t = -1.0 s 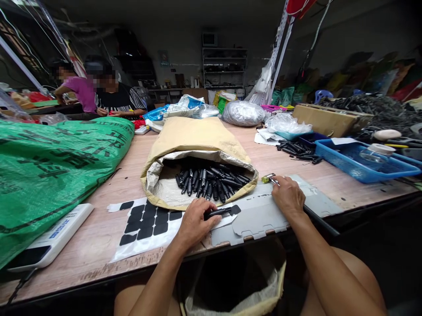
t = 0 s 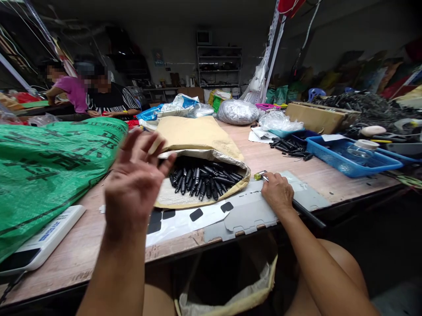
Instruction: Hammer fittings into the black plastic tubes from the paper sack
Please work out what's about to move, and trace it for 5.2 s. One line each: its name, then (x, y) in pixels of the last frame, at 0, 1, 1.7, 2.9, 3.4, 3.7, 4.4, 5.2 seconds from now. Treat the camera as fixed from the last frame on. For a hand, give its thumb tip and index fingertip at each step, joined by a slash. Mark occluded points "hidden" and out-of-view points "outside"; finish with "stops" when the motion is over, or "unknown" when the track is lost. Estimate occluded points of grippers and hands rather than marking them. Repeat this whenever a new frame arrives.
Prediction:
hammer with yellow-green head and black handle: (263, 176) (264, 176) (227, 196) (261, 178) stops
black plastic tube: hidden (206, 198) (211, 209) (212, 207) (238, 279) hidden hidden hidden
black plastic tube: hidden hidden hidden hidden hidden hidden (177, 179) (206, 206)
left hand: (159, 173)/(139, 131) (204, 201)/(204, 196) (211, 215)/(211, 210) (214, 211)/(213, 209) (236, 284)/(236, 287) (229, 285)/(229, 270) (180, 181)/(179, 183) (205, 208)/(206, 203)
right hand: (266, 181)/(266, 176) (266, 180)/(265, 176) (232, 205)/(223, 197) (265, 184)/(262, 178) stops

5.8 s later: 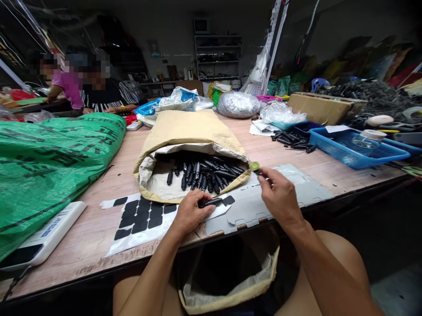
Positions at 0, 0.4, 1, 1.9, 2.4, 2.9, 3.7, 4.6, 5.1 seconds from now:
hammer with yellow-green head and black handle: (256, 169) (216, 197) (242, 184) (261, 176) (261, 176) (262, 175) (249, 174) (246, 180) (261, 173)
black plastic tube: (211, 203) (208, 204) (210, 203) (243, 272) hidden hidden hidden hidden hidden
black plastic tube: (169, 177) (169, 177) (169, 177) (169, 177) (169, 177) (184, 186) (211, 203) (211, 203) (220, 208)
left hand: (213, 206)/(211, 203) (212, 206)/(211, 208) (211, 207)/(212, 203) (242, 274)/(241, 277) (221, 230)/(225, 231) unknown
right hand: (259, 178)/(254, 170) (224, 205)/(214, 197) (248, 191)/(241, 182) (268, 181)/(263, 175) (267, 181)/(263, 175) (268, 181)/(263, 175) (255, 183)/(248, 174) (253, 187)/(245, 178) (267, 178)/(263, 172)

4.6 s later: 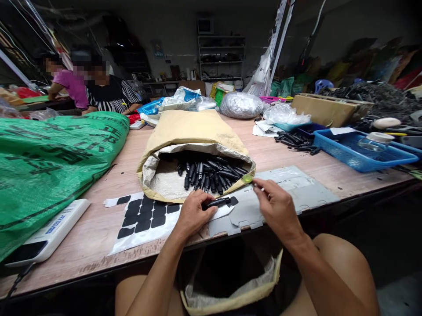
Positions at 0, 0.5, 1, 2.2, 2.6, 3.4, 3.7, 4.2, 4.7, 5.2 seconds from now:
hammer with yellow-green head and black handle: (251, 181) (265, 174) (265, 173) (265, 173) (265, 173) (218, 199) (224, 199) (267, 176) stops
black plastic tube: (215, 203) (224, 209) hidden hidden hidden hidden hidden hidden hidden hidden
black plastic tube: (187, 182) (187, 182) (187, 182) (181, 179) (214, 203) (208, 204) (211, 203) (214, 204) (244, 260) hidden
left hand: (214, 207)/(216, 203) (225, 215)/(225, 214) unknown
right hand: (257, 188)/(250, 179) (271, 179)/(267, 173) (271, 179)/(268, 173) (271, 179)/(268, 173) (271, 179)/(268, 173) (230, 206)/(219, 198) (236, 205)/(226, 197) (274, 182)/(269, 176) stops

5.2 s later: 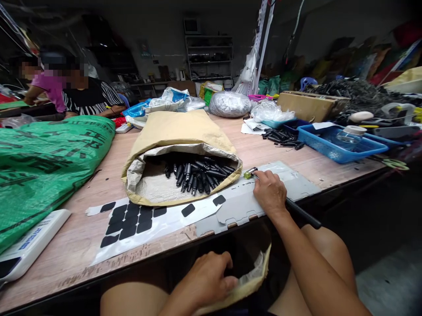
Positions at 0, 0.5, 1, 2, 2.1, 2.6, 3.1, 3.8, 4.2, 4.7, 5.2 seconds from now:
hammer with yellow-green head and black handle: (253, 173) (253, 173) (253, 173) (215, 193) (213, 197) (251, 172) (250, 173) (249, 172) stops
black plastic tube: hidden (186, 171) (203, 203) (203, 205) (201, 204) (203, 205) (235, 266) hidden hidden hidden hidden
black plastic tube: hidden hidden hidden hidden hidden hidden hidden hidden (215, 171) (208, 186) (203, 203)
left hand: (234, 280)/(231, 270) (190, 170)/(186, 176) (204, 207)/(203, 204) (204, 208)/(206, 204) (204, 207)/(206, 204) (205, 208)/(204, 203) (231, 269)/(232, 268) (216, 181)/(218, 174) (213, 175)/(216, 173) (210, 189)/(213, 183) (204, 207)/(204, 203)
right hand: (258, 179)/(255, 173) (258, 179)/(255, 174) (258, 180)/(255, 174) (223, 203)/(212, 194) (224, 204)/(213, 195) (257, 177)/(252, 171) stops

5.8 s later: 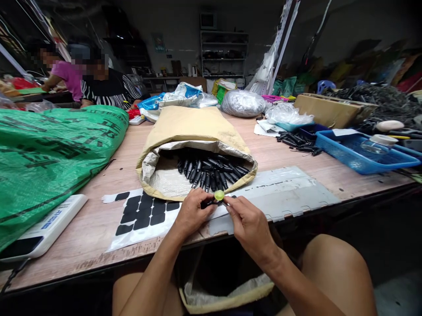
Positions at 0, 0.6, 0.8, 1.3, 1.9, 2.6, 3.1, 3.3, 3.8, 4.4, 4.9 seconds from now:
hammer with yellow-green head and black handle: (222, 197) (261, 172) (263, 174) (263, 173) (263, 174) (263, 173) (264, 174) (263, 168) (226, 194) (264, 171) (263, 172)
black plastic tube: hidden hidden hidden hidden hidden (216, 191) (214, 201) (215, 201) (213, 200) (214, 202) (247, 241)
left hand: (214, 204)/(216, 204) (217, 206)/(216, 201) (218, 203)/(216, 200) (237, 277)/(237, 274) (216, 179)/(218, 180) (217, 193)/(218, 189) (218, 205)/(216, 202) (217, 205)/(215, 202) (216, 205)/(215, 202) (218, 206)/(215, 203) (247, 248)/(244, 244)
right hand: (234, 207)/(223, 196) (268, 181)/(263, 174) (270, 181)/(266, 174) (267, 181)/(266, 176) (267, 181)/(266, 176) (267, 181)/(266, 176) (271, 181)/(266, 174) (268, 181)/(261, 171) (236, 204)/(225, 194) (272, 180)/(267, 172) (269, 180)/(266, 174)

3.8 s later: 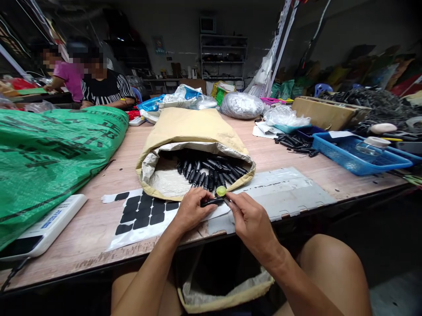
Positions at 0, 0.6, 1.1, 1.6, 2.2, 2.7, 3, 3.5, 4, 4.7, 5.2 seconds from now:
hammer with yellow-green head and black handle: (224, 194) (261, 172) (261, 173) (261, 174) (261, 173) (261, 174) (259, 173) (229, 193) (226, 199) (263, 174) (264, 175)
black plastic tube: (212, 201) (212, 203) (245, 240) hidden hidden hidden hidden hidden hidden hidden hidden
black plastic tube: hidden hidden hidden hidden (194, 176) (212, 201) (214, 202) (214, 202) (212, 203) (226, 211) (232, 253)
left hand: (215, 205)/(213, 203) (216, 206)/(213, 203) (244, 247)/(242, 243) (232, 276)/(240, 266) (198, 179)/(193, 185) (212, 204)/(210, 203) (217, 205)/(215, 203) (216, 206)/(215, 203) (215, 205)/(215, 203) (226, 210)/(226, 217) (232, 239)/(238, 265)
right hand: (233, 205)/(223, 195) (268, 180)/(264, 173) (266, 181)/(263, 175) (265, 181)/(263, 175) (265, 181)/(263, 175) (265, 181)/(263, 176) (266, 181)/(263, 175) (236, 204)/(226, 194) (239, 208)/(228, 196) (270, 182)/(266, 175) (270, 181)/(267, 175)

